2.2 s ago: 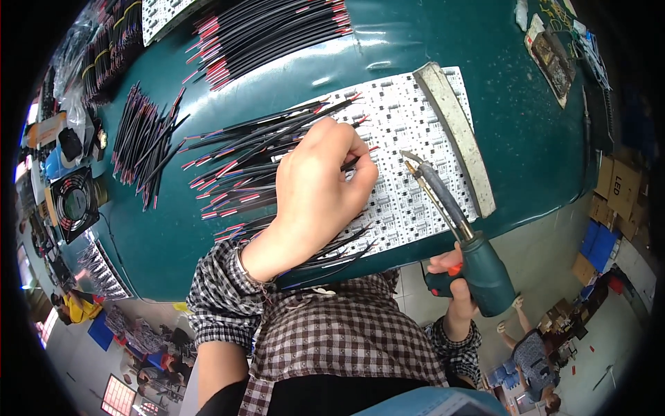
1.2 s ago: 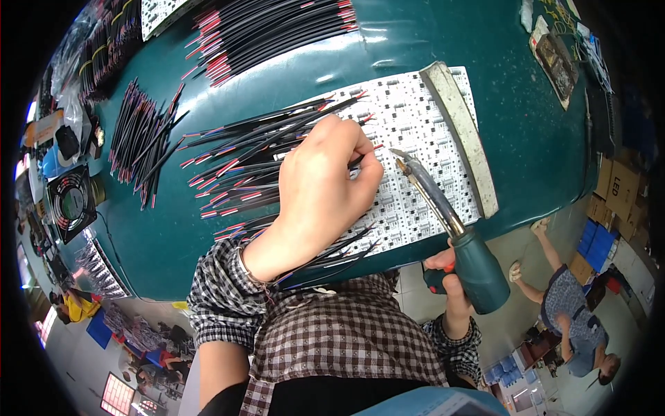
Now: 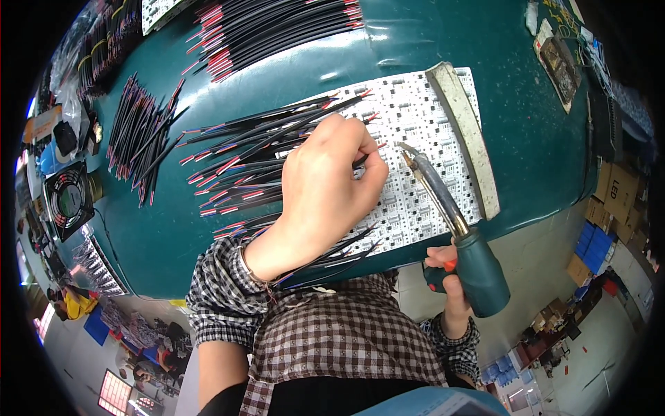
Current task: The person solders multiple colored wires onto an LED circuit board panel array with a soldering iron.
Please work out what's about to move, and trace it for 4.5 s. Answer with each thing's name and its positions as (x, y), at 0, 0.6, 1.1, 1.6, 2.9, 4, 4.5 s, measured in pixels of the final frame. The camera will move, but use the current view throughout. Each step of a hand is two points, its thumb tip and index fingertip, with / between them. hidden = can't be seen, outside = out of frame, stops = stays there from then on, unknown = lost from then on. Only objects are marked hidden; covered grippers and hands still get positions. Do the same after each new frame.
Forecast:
green soldering gun: (471, 244) (470, 243) (468, 240) (475, 244) (469, 237) (510, 221) (501, 220)
left hand: (370, 156)/(364, 155) (372, 155)/(363, 154) (368, 152)/(363, 151) (368, 153)/(363, 151) (368, 153)/(364, 154) (302, 12)/outside (299, 20)/(298, 7)
right hand: (430, 281)/(445, 243) (433, 276)/(450, 236) (430, 275)/(448, 235) (434, 277)/(444, 245) (431, 273)/(448, 235) (497, 260)/(485, 213) (487, 249)/(482, 212)

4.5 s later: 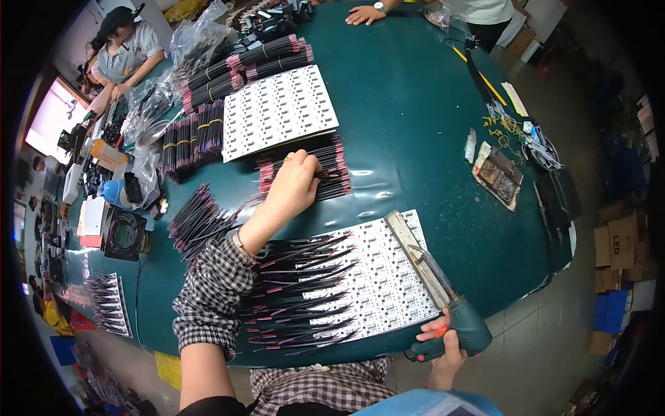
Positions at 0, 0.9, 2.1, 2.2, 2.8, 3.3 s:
green soldering gun: (459, 309) (454, 313) (458, 331) (458, 331) (462, 341) (452, 340)
bunch of black wires with red tips: (310, 162) (207, 157) (337, 279) (336, 280) (329, 296) (344, 279)
left hand: (315, 181)/(315, 173) (217, 155)/(220, 142) (360, 285)/(358, 277) (358, 286)/(356, 278) (348, 301)/(341, 296) (352, 285)/(339, 280)
right hand: (449, 331)/(444, 308) (443, 333)/(437, 311) (448, 359)/(443, 329) (448, 359)/(443, 330) (449, 371)/(443, 340) (439, 369)/(432, 339)

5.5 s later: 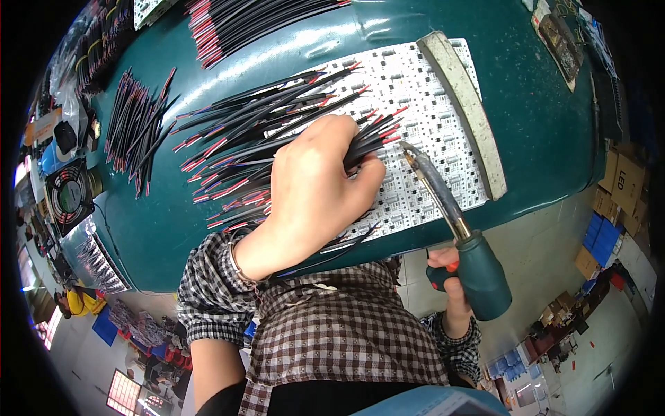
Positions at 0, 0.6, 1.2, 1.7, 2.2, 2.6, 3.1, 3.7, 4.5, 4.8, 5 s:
green soldering gun: (472, 248) (476, 244) (469, 243) (467, 241) (473, 243) (482, 237) (476, 240) (471, 240) (465, 239) (466, 243) (476, 244)
bunch of black wires with red tips: (356, 149) (348, 152) (350, 156) (351, 156) (351, 156) (349, 130) (349, 151) (352, 149) stops
left hand: (364, 159)/(348, 149) (363, 154)/(344, 153) (365, 153)/(346, 158) (365, 154)/(346, 158) (365, 154)/(346, 157) (372, 147)/(354, 140) stops
right hand: (431, 280)/(438, 254) (442, 279)/(453, 239) (435, 279)/(440, 254) (432, 277)/(442, 245) (438, 278)/(440, 253) (449, 275)/(465, 227) (440, 279)/(451, 236) unknown

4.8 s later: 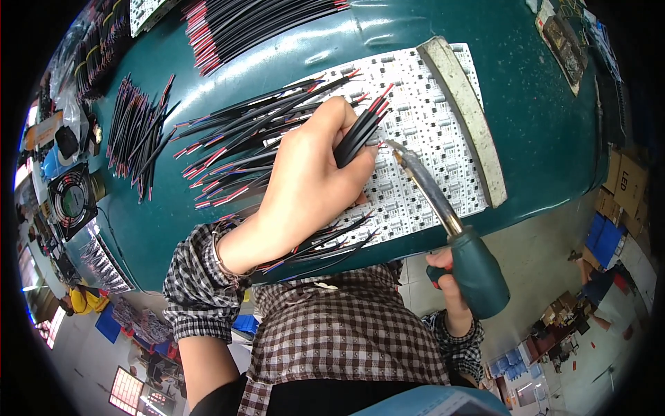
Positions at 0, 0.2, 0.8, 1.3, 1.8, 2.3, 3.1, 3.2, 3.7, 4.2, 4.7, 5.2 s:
green soldering gun: (465, 244) (474, 247) (492, 247) (496, 255) (495, 255) (493, 260) (468, 261) (466, 261) (461, 256) (458, 254) (469, 259) (467, 257)
bunch of black wires with red tips: (348, 149) (348, 148) (184, 232) (323, 186) (330, 185) (349, 173) (354, 171) stops
left hand: (372, 151)/(352, 144) (374, 150)/(352, 144) (194, 236)/(188, 189) (363, 185)/(355, 174) (368, 186)/(358, 176) (374, 175)/(359, 163) (371, 174)/(350, 176) (370, 175)/(350, 177) (369, 175)/(349, 178) (368, 175)/(350, 178) (366, 174)/(350, 174) (367, 168)/(353, 171)
right hand: (431, 276)/(439, 253) (434, 280)/(442, 255) (466, 283)/(468, 233) (469, 290)/(471, 241) (473, 289)/(471, 239) (468, 295)/(469, 242) (430, 292)/(438, 269) (432, 290)/(439, 268) (424, 287)/(433, 266) (422, 284)/(434, 265) (426, 292)/(437, 265) (430, 286)/(441, 258)

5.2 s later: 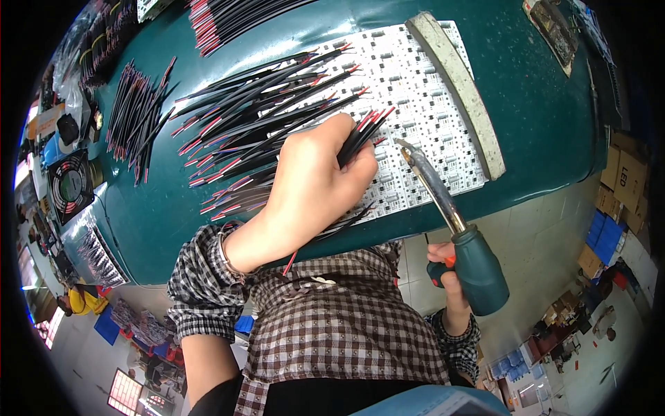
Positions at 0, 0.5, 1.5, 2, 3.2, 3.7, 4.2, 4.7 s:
green soldering gun: (469, 243) (464, 239) (469, 240) (466, 239) (461, 235) (477, 238) (486, 246) (487, 243)
bunch of black wires with red tips: (349, 149) (351, 146) (349, 151) (351, 153) (345, 140) (335, 129) (334, 164) (330, 166)
left hand: (362, 149)/(348, 152) (361, 149)/(346, 153) (365, 149)/(350, 151) (369, 151)/(354, 151) (366, 144)/(356, 152) (356, 138)/(349, 144) (357, 170)/(343, 168) (358, 168)/(341, 164)
right hand: (431, 274)/(442, 246) (425, 272)/(435, 249) (431, 272)/(444, 238) (429, 269)/(441, 238) (419, 267)/(434, 241) (441, 273)/(447, 242) (460, 282)/(463, 230) (460, 277)/(456, 231)

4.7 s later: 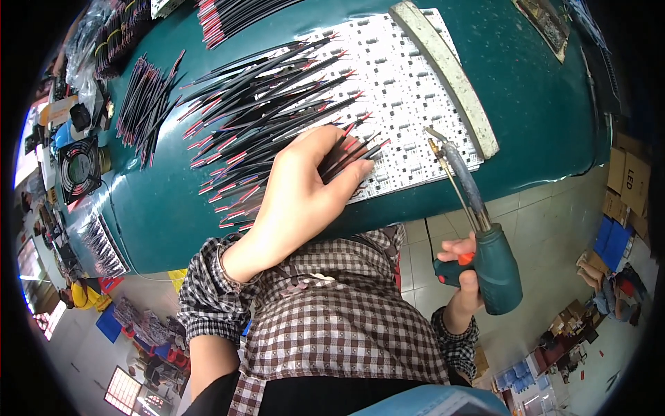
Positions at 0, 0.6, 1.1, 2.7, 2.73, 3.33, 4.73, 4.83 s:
green soldering gun: (492, 240) (498, 243) (499, 243) (468, 251) stops
bunch of black wires with red tips: (332, 160) (326, 161) (327, 156) (354, 160) stops
left hand: (360, 162)/(343, 158) (360, 167)/(341, 159) (358, 160)/(362, 147) (368, 161)/(358, 158) stops
right hand: (464, 275)/(460, 230) (471, 279)/(476, 230) (473, 278)/(476, 229) (431, 286)/(443, 258) (431, 285)/(443, 258) stops

